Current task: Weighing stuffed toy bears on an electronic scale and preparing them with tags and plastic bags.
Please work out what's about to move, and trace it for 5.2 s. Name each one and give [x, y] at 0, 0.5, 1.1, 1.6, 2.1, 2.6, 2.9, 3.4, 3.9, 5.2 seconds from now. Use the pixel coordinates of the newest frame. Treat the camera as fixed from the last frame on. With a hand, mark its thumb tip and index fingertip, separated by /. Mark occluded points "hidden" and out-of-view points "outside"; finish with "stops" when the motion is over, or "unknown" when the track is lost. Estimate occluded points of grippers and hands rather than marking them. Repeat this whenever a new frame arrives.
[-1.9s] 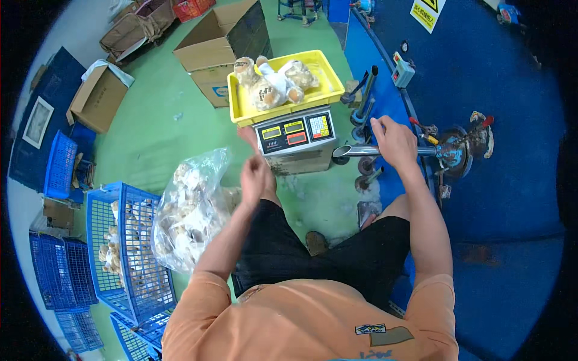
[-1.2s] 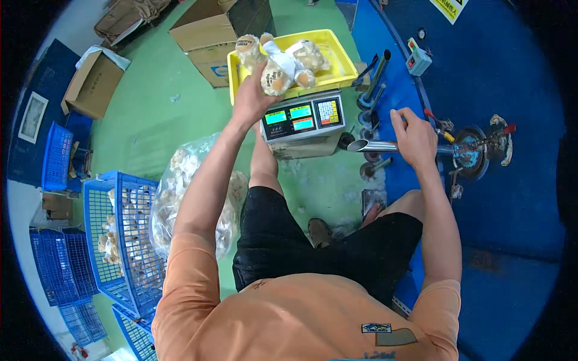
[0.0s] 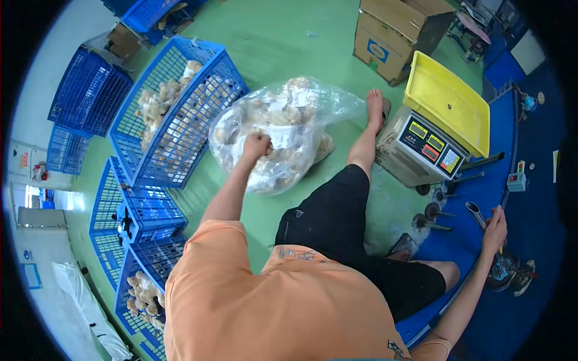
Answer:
cream teddy bear in white shirt: hidden hidden [315, 115] [425, 180] [423, 216] [437, 199] [436, 197] [432, 199] [464, 204] [454, 209]
left hand: [261, 134]/[263, 138] [286, 126]/[283, 125] [305, 92]/[308, 89] [422, 152]/[426, 146] [393, 227]/[399, 220] [436, 189]/[438, 184] [442, 186]/[443, 182] [448, 188]/[442, 185] [485, 202]/[484, 191] [449, 193]/[455, 185]
right hand: [498, 207]/[491, 212] [501, 210]/[493, 216] [485, 199]/[483, 197] [433, 215]/[430, 207] [439, 217]/[439, 206] [427, 211]/[435, 204] [428, 210]/[435, 203] [421, 208]/[424, 208] [457, 214]/[459, 218] [473, 198]/[474, 207]

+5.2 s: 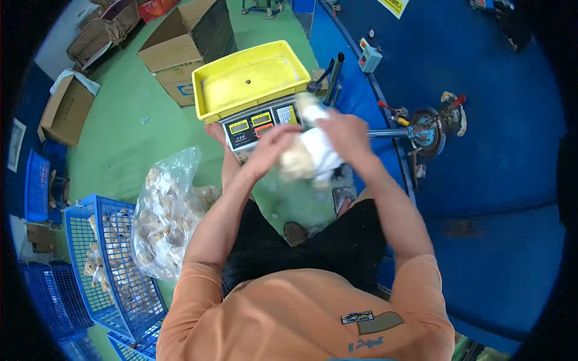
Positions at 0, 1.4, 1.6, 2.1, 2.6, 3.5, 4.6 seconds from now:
cream teddy bear in white shirt: [316, 149] [335, 144] [330, 143] [362, 129] [348, 129] [328, 147] [317, 150]
left hand: [296, 144]/[299, 132] [309, 129]/[309, 125] [285, 125]/[291, 125] [315, 125]/[325, 128] [306, 119]/[311, 126] [311, 185]/[306, 177] [281, 134]/[282, 129]
right hand: [322, 124]/[335, 127] [337, 144]/[341, 132] [319, 149]/[327, 134] [366, 114]/[376, 121] [350, 111]/[362, 121] [319, 123]/[332, 126] [321, 140]/[321, 128]

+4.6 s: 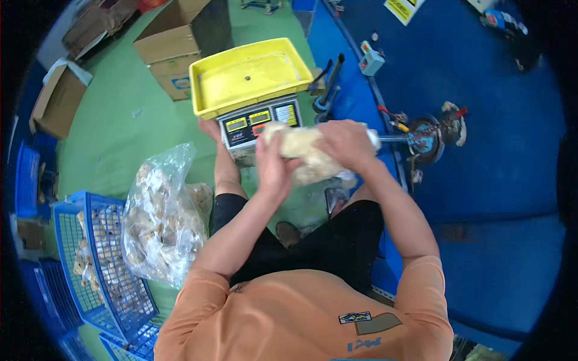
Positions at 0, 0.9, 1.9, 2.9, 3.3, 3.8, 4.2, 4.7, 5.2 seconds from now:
cream teddy bear in white shirt: [318, 152] [321, 135] [324, 145] [297, 148] [311, 153] [338, 150] [310, 150] [323, 158] [318, 150]
left hand: [283, 135]/[283, 129] [294, 128]/[300, 126] [307, 140]/[295, 132] [273, 186]/[263, 168] [308, 152]/[306, 145] [320, 140]/[323, 142] [299, 128]/[306, 131] [299, 129]/[312, 125] [295, 137]/[307, 126]
right hand: [322, 142]/[323, 130] [322, 113]/[330, 121] [357, 150]/[362, 142] [344, 143]/[347, 134] [352, 150]/[352, 137] [372, 150]/[377, 141] [345, 148]/[350, 138] [328, 146]/[342, 128] [319, 152]/[324, 122]

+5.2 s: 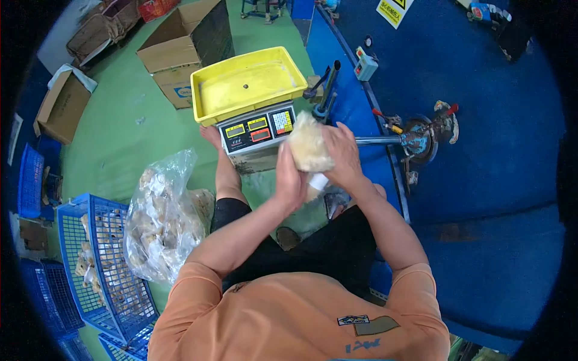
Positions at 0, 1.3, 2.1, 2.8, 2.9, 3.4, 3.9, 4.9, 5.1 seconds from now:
cream teddy bear in white shirt: [312, 153] [319, 145] [302, 164] [305, 149] [315, 150] [226, 94] [239, 79] [241, 83] [230, 82]
left hand: [289, 141]/[300, 131] [297, 129]/[317, 135] [318, 159]/[313, 141] [331, 157]/[323, 135] [337, 154]/[329, 129] [245, 99]/[241, 75] [268, 151]/[268, 133] [246, 95]/[244, 82] [245, 92]/[238, 78]
right hand: [312, 155]/[316, 126] [325, 149]/[325, 131] [312, 152]/[313, 134] [330, 160]/[334, 135] [335, 161]/[342, 135] [337, 141]/[340, 126] [345, 119]/[350, 123] [348, 115]/[355, 121] [348, 113]/[355, 120]

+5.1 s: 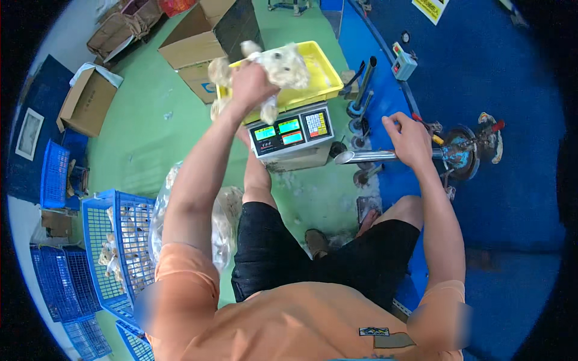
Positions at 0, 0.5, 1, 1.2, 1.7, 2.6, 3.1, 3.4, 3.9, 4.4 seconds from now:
cream teddy bear in white shirt: [257, 79] [312, 181] [311, 169] [348, 157] [318, 159] [265, 196] [209, 206] [96, 250] [110, 268] [110, 268]
left hand: [274, 92]/[267, 76] [315, 172]/[308, 150] [333, 178]/[327, 151] [367, 172]/[366, 145] [345, 174]/[346, 148] [289, 203]/[273, 173] [214, 216]/[188, 195] [110, 244]/[97, 246] [222, 227]/[218, 228] [230, 231]/[229, 232]
right hand: [387, 119]/[394, 126] [385, 117]/[392, 124] [385, 116]/[393, 125] [392, 114]/[394, 125] [388, 117]/[393, 124] [292, 224]/[288, 210] [271, 201]/[263, 189] [299, 194]/[296, 196] [393, 183]/[395, 179] [416, 230]/[411, 225]

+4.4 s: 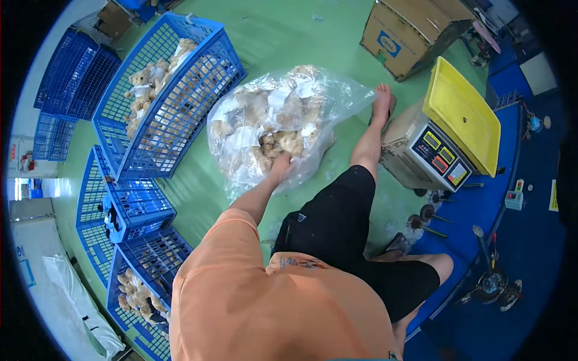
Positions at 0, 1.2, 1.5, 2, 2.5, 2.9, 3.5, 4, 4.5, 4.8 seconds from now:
cream teddy bear in white shirt: [278, 149] [422, 228] [428, 221] [433, 217] [443, 214] [458, 211] [471, 235] [463, 234] [473, 240] [469, 243]
left hand: [295, 162]/[292, 161] [424, 209]/[429, 207] [410, 234]/[417, 224] [443, 218]/[451, 204] [453, 202]/[459, 189] [472, 203]/[479, 197] [456, 224]/[468, 211] [461, 227]/[468, 219] [460, 227]/[471, 215] [450, 222]/[462, 210]
right hand: [421, 298]/[419, 291] [444, 223]/[441, 222] [451, 222]/[447, 220] [442, 225]/[447, 225] [446, 222]/[451, 223] [449, 222]/[453, 224] [477, 238]/[481, 240] [462, 229]/[473, 228] [485, 237]/[487, 240] [467, 234]/[477, 228]

